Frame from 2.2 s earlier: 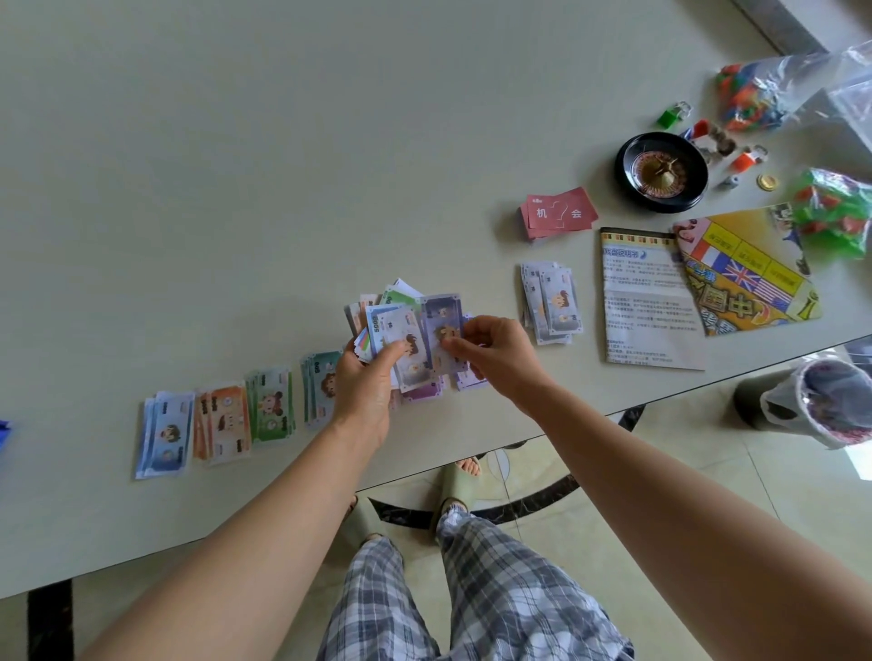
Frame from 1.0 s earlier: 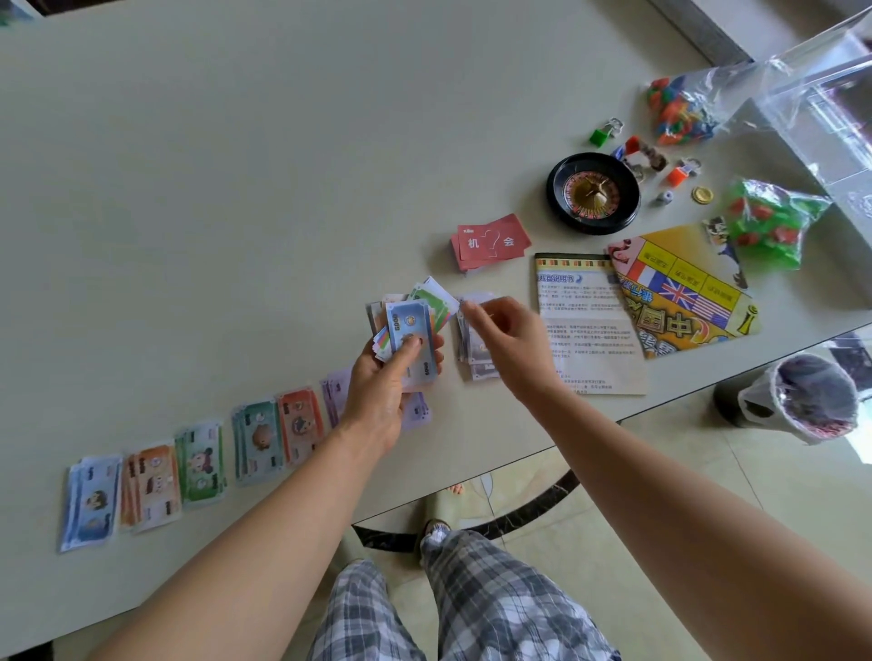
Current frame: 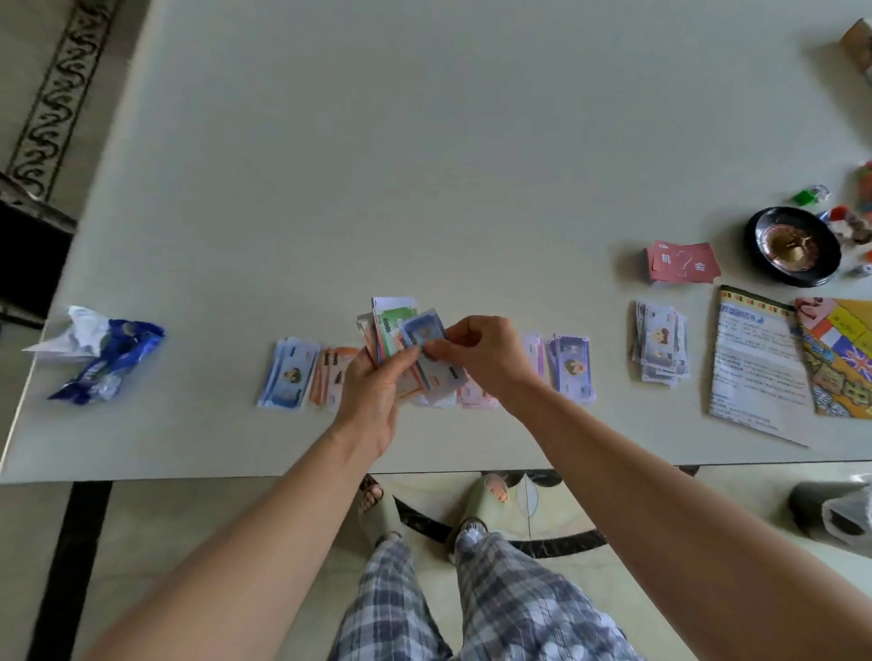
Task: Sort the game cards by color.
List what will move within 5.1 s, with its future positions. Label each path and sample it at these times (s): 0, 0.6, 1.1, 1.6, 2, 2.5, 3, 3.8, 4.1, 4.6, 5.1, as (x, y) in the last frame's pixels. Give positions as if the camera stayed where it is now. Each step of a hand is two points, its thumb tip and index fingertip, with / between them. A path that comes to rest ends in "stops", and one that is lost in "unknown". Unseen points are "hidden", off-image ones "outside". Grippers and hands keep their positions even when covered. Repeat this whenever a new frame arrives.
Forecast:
mixed stack of play money: (392, 341) (195, 370) (208, 362) (257, 358) (273, 358) (309, 358) (332, 350) (400, 353) (417, 351) (456, 345) (479, 338)
blue play banknote: (433, 353) (290, 361) (286, 369) stops
orange play banknote: hidden (237, 379) (248, 377) (340, 374) stops
green play banknote: hidden (195, 358) (215, 354) (263, 358) (286, 365) (369, 360) (383, 372) stops
teal play banknote: hidden hidden hidden hidden hidden (319, 362) (351, 360) (414, 367) (436, 369) stops
red play banknote: hidden hidden hidden hidden hidden hidden hidden (420, 366) (470, 370) hidden hidden
pink-purple play banknote: hidden hidden hidden hidden hidden hidden hidden hidden (422, 357) (477, 363) (531, 370)
left hand: (420, 349)/(416, 332) (223, 374)/(209, 357) (234, 374)/(225, 358) (270, 365)/(275, 352) (291, 375)/(284, 356) (325, 365)/(327, 349) (353, 358)/(348, 344) (421, 369)/(415, 354) (430, 356)/(431, 350) (476, 363)/(472, 345) (495, 350)/(491, 337)
right hand: (426, 346)/(441, 345) (314, 357)/(313, 371) (283, 353)/(303, 336) (339, 374)/(349, 375) (317, 354)/(335, 368) (378, 359)/(379, 365) (350, 364)/(369, 369) (422, 360)/(433, 368) (476, 365)/(482, 370) (475, 353)/(492, 365) (533, 362)/(540, 364)

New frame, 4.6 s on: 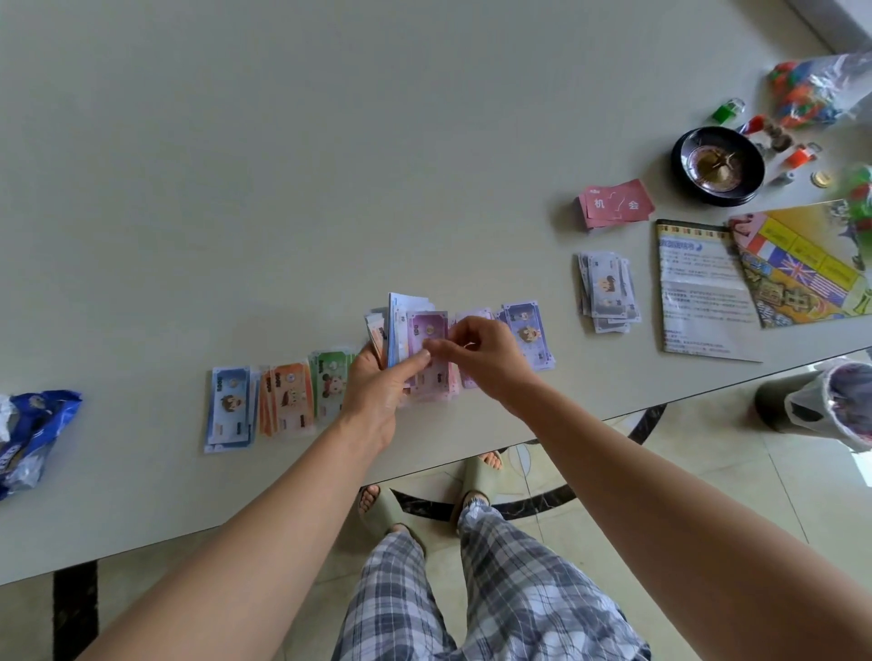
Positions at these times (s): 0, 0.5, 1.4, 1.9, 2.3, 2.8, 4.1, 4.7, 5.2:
mixed stack of play money: (405, 339) (428, 326) (476, 314) (541, 287) (562, 282) (456, 301) (107, 433) (110, 442) (120, 449)
pink-purple play banknote: (431, 353) (491, 345) (480, 351) stops
violet play banknote: hidden (440, 334) (526, 342) stops
grey play banknote: hidden hidden (488, 323) (597, 288) (601, 288) stops
bunch of blue play banknotes: hidden hidden hidden (614, 262) (652, 255) (535, 280) (88, 441) (30, 462) (75, 461)
bunch of orange play banknotes: hidden hidden hidden hidden hidden hidden (115, 436) (112, 448) (121, 454)
left hand: (430, 353)/(421, 335) (447, 335)/(439, 323) (497, 327)/(486, 316) (551, 292)/(552, 281) (583, 289)/(579, 276) (476, 304)/(482, 294) (132, 417)/(129, 396) (152, 427)/(137, 420) (156, 431)/(149, 428)
right hand: (426, 344)/(446, 352) (489, 337)/(496, 338) (512, 307)/(528, 313) (600, 278)/(604, 283) (574, 264)/(578, 278) (495, 281)/(493, 292) (215, 394)/(212, 394) (207, 406)/(180, 407) (225, 400)/(207, 396)

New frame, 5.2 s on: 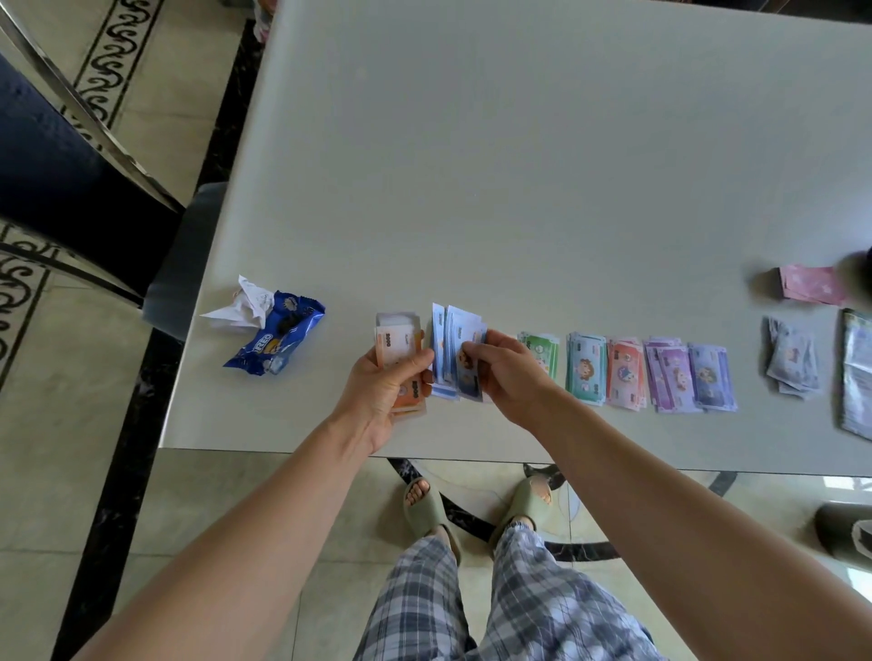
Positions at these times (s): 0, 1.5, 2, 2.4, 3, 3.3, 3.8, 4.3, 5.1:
mixed stack of play money: (401, 361) (447, 355) (464, 343) (473, 339) (477, 332) (482, 333) (508, 333) (501, 335) (488, 330)
bunch of blue play banknotes: (458, 353) hidden hidden (515, 335) stops
bunch of orange play banknotes: (401, 365) (454, 348) (503, 350) (514, 349) (532, 344) (527, 350) (549, 353) (538, 343) (537, 342)
left hand: (435, 355)/(427, 351) (446, 343)/(474, 338) (488, 349)/(490, 329) (491, 346)/(496, 335) (498, 327)/(502, 321) (518, 332)/(505, 325) (532, 331)/(536, 326) (530, 339)/(531, 324) (506, 325)/(510, 322)
right hand: (463, 349)/(454, 341) (465, 347)/(468, 336) (500, 347)/(499, 341) (510, 344)/(504, 342) (540, 346)/(520, 341) (532, 348)/(521, 348) (550, 351)/(534, 346) (540, 338)/(535, 334) (542, 339)/(535, 332)

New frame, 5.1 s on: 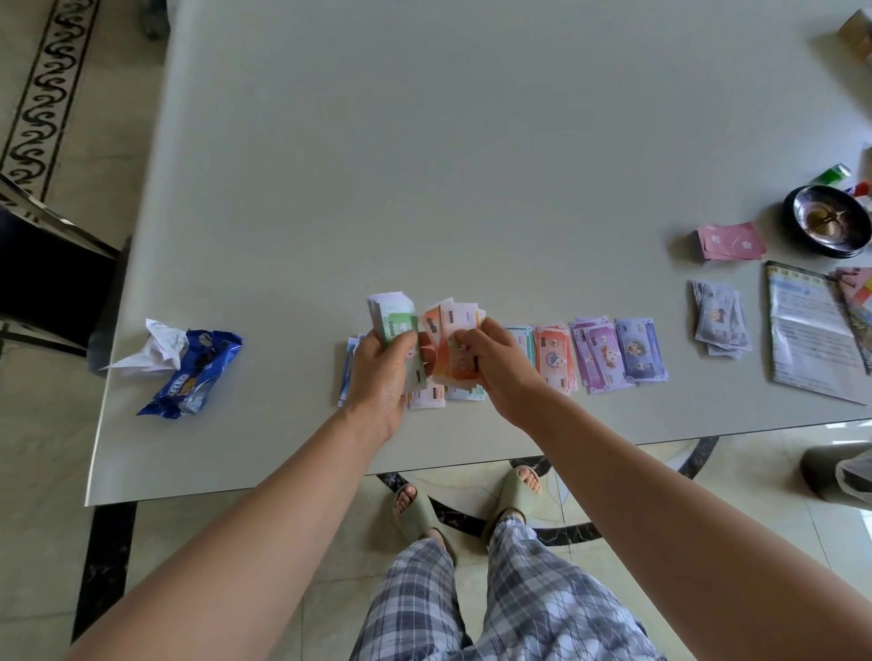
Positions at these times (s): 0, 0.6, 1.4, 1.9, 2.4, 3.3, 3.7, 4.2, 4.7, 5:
mixed stack of play money: (396, 339) (399, 332) (389, 335) (384, 345) (365, 338) (400, 341) (422, 339) (440, 338) stops
bunch of orange play banknotes: (454, 342) (453, 359) (426, 343) (427, 374) (420, 358) (429, 397) stops
bunch of green play banknotes: (402, 346) (402, 336) (394, 337) (387, 343) (369, 341) (416, 346) (455, 341) (472, 340) (479, 341) (486, 339)
left hand: (415, 331)/(417, 328) (436, 324)/(431, 321) (430, 336)/(417, 334) (420, 351)/(408, 343) (397, 345)/(386, 343) (416, 341)/(420, 334) (438, 341)/(449, 335) (455, 342)/(463, 340) (461, 339)/(472, 335) (459, 340)/(465, 339)
right hand: (457, 339)/(450, 333) (450, 339)/(436, 358) (419, 389)/(435, 299) (420, 431)/(413, 332) (427, 355)/(433, 350) (414, 325)/(416, 332) (454, 325)/(453, 328) (477, 326)/(477, 329) (479, 330)/(476, 331) (484, 329)/(483, 335)

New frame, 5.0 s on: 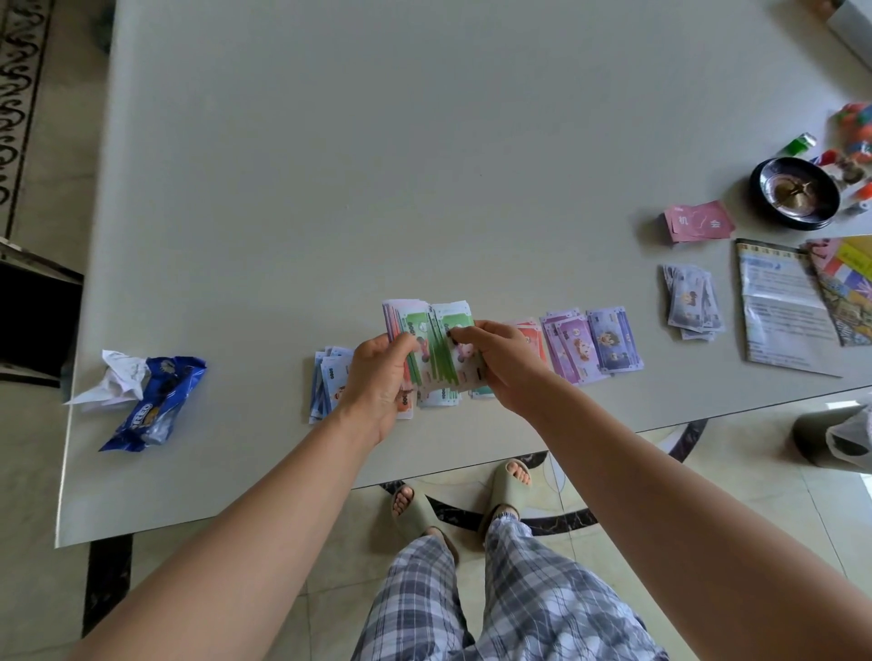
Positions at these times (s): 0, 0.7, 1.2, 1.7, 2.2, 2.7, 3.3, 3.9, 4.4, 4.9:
mixed stack of play money: (406, 343) (407, 342) (404, 340) (390, 341) (393, 333) (396, 335) (401, 332) (370, 333) (347, 354) (378, 353)
bunch of green play banknotes: (451, 345) (451, 342) (446, 345) (454, 342) (450, 340) (445, 339) (439, 356) (423, 346) (431, 373) (441, 393)
bunch of teal play banknotes: hidden (413, 333) (406, 338) (393, 346) (395, 331) (398, 331) (402, 329) (372, 329) (348, 349) (383, 353)
left hand: (423, 348)/(427, 347) (435, 333)/(435, 331) (432, 342)/(433, 331) (414, 331)/(421, 323) (442, 334)/(429, 327) (438, 335)/(426, 328) (439, 342)/(428, 332) (412, 334)/(397, 328) (378, 346)/(376, 343) (393, 352)/(401, 346)
right hand: (449, 334)/(449, 340) (459, 328)/(438, 332) (450, 331)/(433, 329) (460, 330)/(451, 328) (456, 332)/(444, 332) (441, 326)/(436, 320) (422, 405)/(430, 307) (442, 339)/(445, 336) (446, 372)/(447, 371) (417, 317)/(425, 334)

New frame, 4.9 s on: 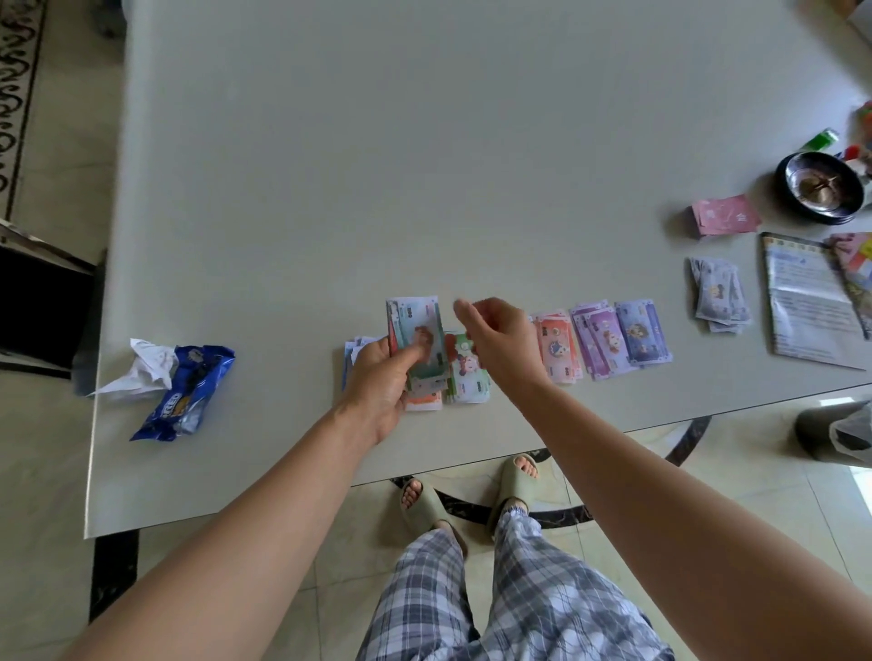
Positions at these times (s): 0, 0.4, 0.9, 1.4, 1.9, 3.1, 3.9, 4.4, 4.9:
mixed stack of play money: (416, 342) (451, 333) (473, 328) (480, 325) (479, 323) (471, 325) (443, 321) (434, 344) (488, 344)
bunch of teal play banknotes: (421, 342) (470, 333) (507, 324) (531, 316) (524, 330) (510, 329) (519, 331) (510, 350) (528, 375)
left hand: (431, 342)/(439, 335) (463, 329)/(473, 328) (497, 330)/(501, 321) (493, 321)/(502, 315) (516, 322)/(508, 316) (511, 325)/(499, 320) (472, 316)/(469, 316) (443, 347)/(460, 330) (495, 342)/(509, 338)
right hand: (454, 307)/(460, 324) (473, 320)/(470, 328) (503, 317)/(501, 320) (529, 312)/(522, 317) (524, 326)/(511, 327) (494, 380)/(508, 293) (520, 334)/(531, 333) (516, 347)/(533, 321) (490, 325)/(500, 339)

